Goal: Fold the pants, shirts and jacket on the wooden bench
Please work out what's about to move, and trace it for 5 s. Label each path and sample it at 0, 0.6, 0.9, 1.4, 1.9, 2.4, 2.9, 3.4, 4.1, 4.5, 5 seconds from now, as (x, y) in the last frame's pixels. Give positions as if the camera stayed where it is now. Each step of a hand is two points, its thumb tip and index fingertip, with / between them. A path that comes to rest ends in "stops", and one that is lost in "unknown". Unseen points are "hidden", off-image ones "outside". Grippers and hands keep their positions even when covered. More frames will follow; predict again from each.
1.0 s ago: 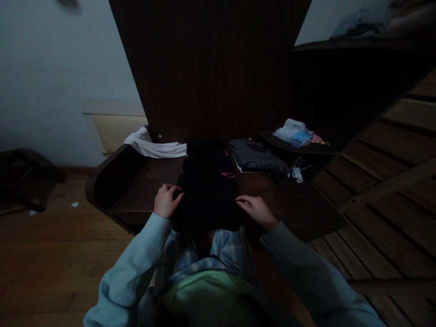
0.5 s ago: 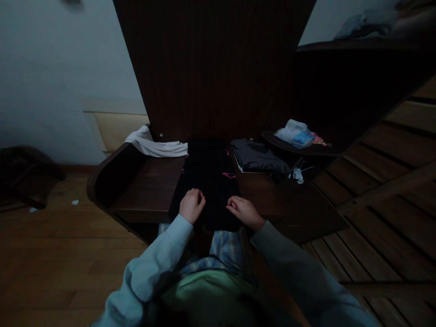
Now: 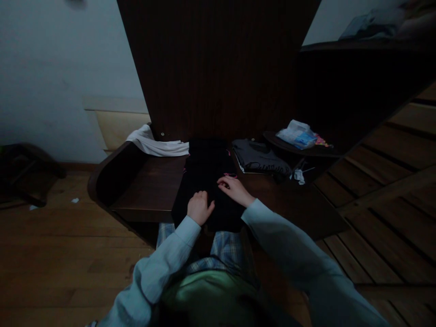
black T-shirt with pink lettering: (209, 183) (209, 185) (209, 185) (210, 192) (214, 222) (214, 185) (212, 178) stops
left hand: (212, 201)/(208, 201) (180, 210)/(184, 212) (171, 218)/(172, 222) (178, 228)/(181, 224) (170, 257)/(173, 259) (184, 185)/(180, 188) (183, 177)/(183, 179) (184, 175)/(178, 169) (180, 203)/(181, 190) stops
right hand: (218, 187)/(216, 185) (230, 190)/(225, 188) (260, 218)/(255, 219) (241, 228)/(238, 225) (268, 260)/(267, 260) (249, 185)/(254, 190) (239, 181)/(238, 182) (244, 177)/(244, 180) (245, 201)/(245, 195) (245, 204)/(242, 205) (245, 204)/(243, 201)

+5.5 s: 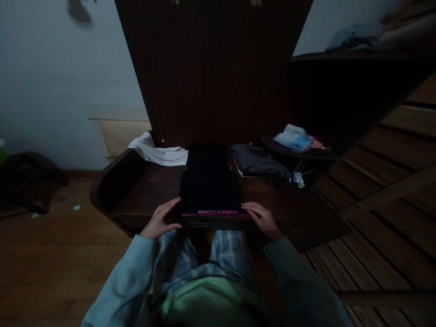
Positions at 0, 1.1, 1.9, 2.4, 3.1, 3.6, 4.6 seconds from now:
black T-shirt with pink lettering: (211, 183) (211, 182) (211, 187) (211, 192) stops
left hand: (180, 223)/(179, 198) (183, 210)/(187, 204) (206, 169)/(202, 174) (206, 169)/(203, 175) (207, 169)/(204, 175) (189, 154)/(193, 160) (189, 157)/(186, 160)
right hand: (248, 211)/(242, 209) (245, 213)/(241, 205) (214, 173)/(215, 175) (214, 156)/(215, 152) (217, 154)/(219, 152) (218, 155)/(218, 154) (227, 173)/(223, 167)

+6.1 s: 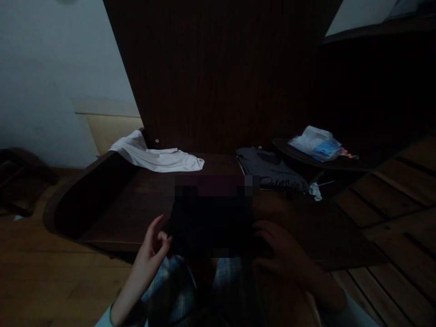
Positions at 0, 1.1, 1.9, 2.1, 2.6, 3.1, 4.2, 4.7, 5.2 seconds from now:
black T-shirt with pink lettering: (213, 216) (216, 215) (210, 211) (208, 212) (208, 203) stops
left hand: (173, 237)/(164, 217) (215, 258)/(213, 247) (176, 196)/(173, 183) (176, 202)/(172, 187) (178, 220)/(177, 220) (179, 220)/(181, 219) (178, 219)/(170, 219) (168, 218)/(168, 221) (168, 220)/(165, 221)
right hand: (256, 253)/(253, 238) (247, 188)/(241, 184) (252, 214)/(253, 220) (248, 219)/(248, 223) (238, 184)/(234, 183) (245, 215)/(252, 217) (249, 221)/(252, 207) (255, 216)/(252, 209) (254, 219)/(254, 209)

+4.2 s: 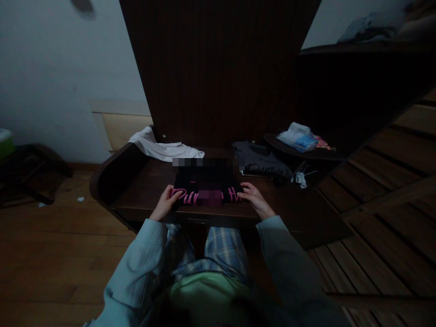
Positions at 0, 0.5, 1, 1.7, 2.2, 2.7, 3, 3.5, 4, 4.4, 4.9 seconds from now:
left hand: (183, 192)/(177, 193) (176, 190)/(175, 194) (176, 190)/(173, 194) (174, 207)/(174, 193) (174, 198)/(170, 190) (170, 200)/(170, 194) (177, 179)/(178, 180) (178, 187)/(181, 187) (184, 199)/(184, 193) (177, 188)/(178, 191) (179, 185)/(181, 189)
right hand: (237, 195)/(241, 186) (242, 192)/(241, 188) (241, 194)/(242, 188) (245, 202)/(242, 191) (242, 196)/(245, 188) (244, 197)/(245, 193) (234, 179)/(235, 180) stops

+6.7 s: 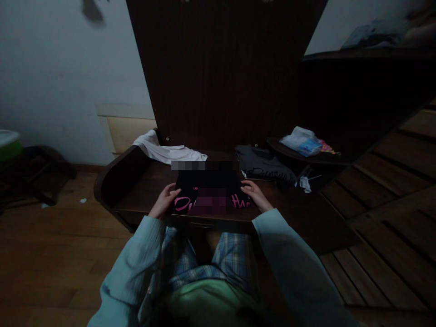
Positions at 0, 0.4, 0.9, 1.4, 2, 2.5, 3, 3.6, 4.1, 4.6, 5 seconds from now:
black T-shirt with pink lettering: (210, 191) (210, 191) (209, 189) (208, 188) (208, 189) (208, 189) (209, 191) (213, 204) (215, 202) (272, 147) (266, 159)
left hand: (182, 190)/(178, 185) (179, 195)/(173, 192) (184, 174)/(183, 175) (177, 174)/(176, 174) (182, 173)/(181, 166) (186, 200)/(189, 190) (184, 201)/(177, 188) (181, 203)/(175, 191) (192, 201)/(187, 185) (253, 152)/(249, 137) (253, 179)/(255, 160)
right hand: (241, 189)/(241, 184) (242, 189)/(244, 186) (233, 171)/(234, 174) (235, 172)/(237, 171) (227, 171)/(228, 165) (231, 195)/(229, 186) (241, 194)/(244, 186) (244, 197)/(242, 188) (241, 193)/(234, 183) (302, 143)/(295, 133) (287, 153)/(284, 146)

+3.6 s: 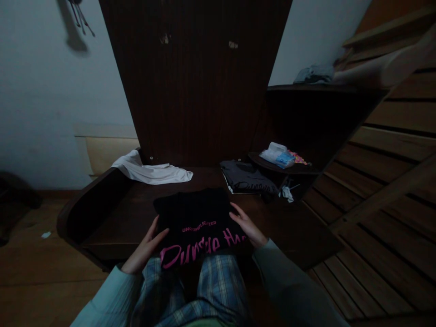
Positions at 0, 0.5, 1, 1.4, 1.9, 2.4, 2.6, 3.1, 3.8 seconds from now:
black T-shirt with pink lettering: (198, 226) (199, 224) (252, 162) (248, 173) (239, 174) (237, 177) (237, 176) (241, 177) (247, 177)
left hand: (164, 229)/(158, 214) (176, 226)/(170, 207) (235, 168)/(230, 154) (238, 194)/(239, 175) (225, 189)/(227, 179) (225, 191)/(228, 179) (226, 191)/(228, 179) (229, 192)/(231, 179) (175, 183)/(173, 176)
right hand: (230, 214)/(229, 204) (227, 210)/(219, 200) (277, 158)/(270, 149) (267, 167)/(263, 160) (260, 174)/(255, 169) (250, 172)/(245, 170) (248, 174)/(243, 168) (258, 172)/(256, 171) (209, 189)/(203, 183)

